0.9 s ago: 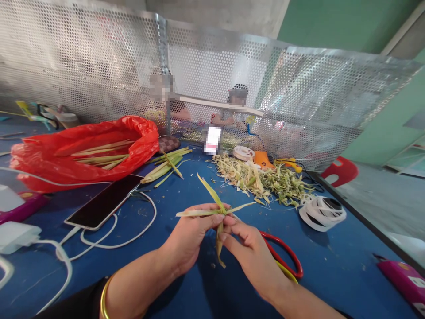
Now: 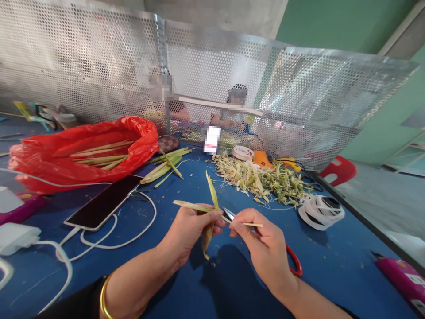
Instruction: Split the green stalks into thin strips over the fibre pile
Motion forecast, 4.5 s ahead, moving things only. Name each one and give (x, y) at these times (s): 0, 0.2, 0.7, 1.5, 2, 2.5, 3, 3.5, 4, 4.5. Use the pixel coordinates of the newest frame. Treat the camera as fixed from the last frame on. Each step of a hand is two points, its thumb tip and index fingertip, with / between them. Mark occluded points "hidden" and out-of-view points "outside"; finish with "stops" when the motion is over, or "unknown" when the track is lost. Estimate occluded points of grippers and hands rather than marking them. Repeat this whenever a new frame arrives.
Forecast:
pale green stalk strips: (216, 214) (225, 223) (229, 231) (230, 234) (216, 209) (223, 218) (225, 217) (224, 220) (221, 227) (220, 226)
left hand: (224, 212)/(223, 215) (232, 223)/(230, 226) (236, 231)/(235, 240) (241, 234)/(236, 253) (223, 210)/(222, 212) (230, 222)/(229, 216) (227, 221)/(224, 214) (229, 218)/(225, 221) (228, 223)/(221, 221) (229, 223)/(224, 222)
right hand: (238, 220)/(235, 229) (262, 195)/(240, 207) (237, 211)/(235, 220) (238, 216)/(233, 217) (228, 223)/(227, 232) (232, 214)/(230, 215) (227, 221)/(221, 225) (237, 218)/(229, 225) (237, 222)/(231, 231) (235, 221)/(230, 231)

